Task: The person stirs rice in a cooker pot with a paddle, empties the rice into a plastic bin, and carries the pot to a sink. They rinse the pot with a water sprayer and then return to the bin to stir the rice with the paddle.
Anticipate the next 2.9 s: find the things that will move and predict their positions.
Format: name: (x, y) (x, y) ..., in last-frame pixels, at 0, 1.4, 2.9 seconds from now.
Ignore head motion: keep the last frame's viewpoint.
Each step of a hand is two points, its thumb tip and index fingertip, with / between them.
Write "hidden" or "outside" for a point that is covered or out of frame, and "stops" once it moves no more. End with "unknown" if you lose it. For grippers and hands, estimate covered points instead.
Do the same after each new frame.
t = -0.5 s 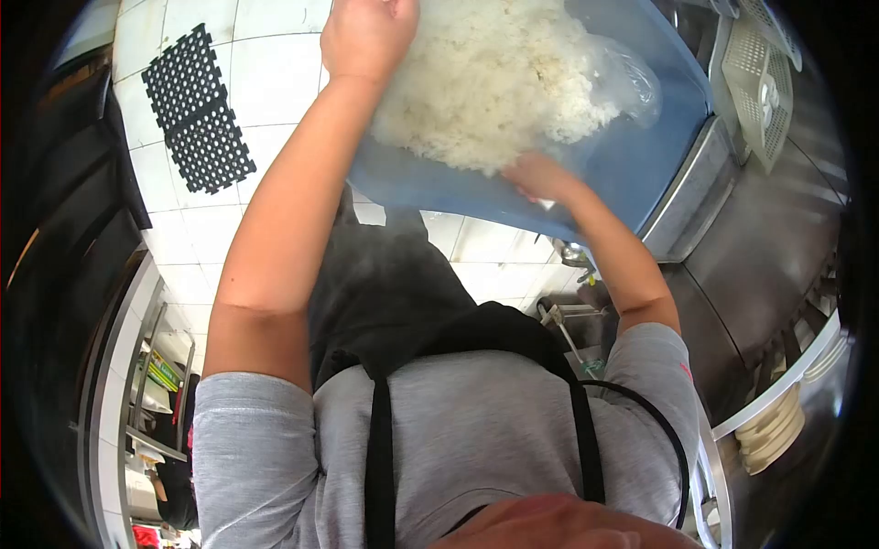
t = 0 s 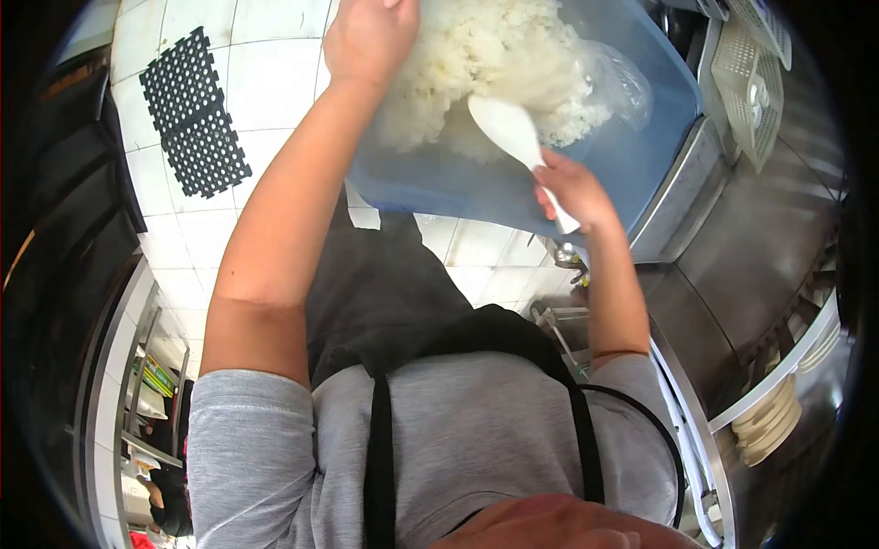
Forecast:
white rice paddle: (522, 148) hidden (561, 165)
blue plastic bin of rice: (525, 103) (506, 94) (505, 125)
left hand: (410, 0)/outside (405, 4)/outside (314, 75)/(315, 75)
right hand: (539, 169)/(527, 155) (456, 110)/(439, 107) (575, 193)/(561, 154)

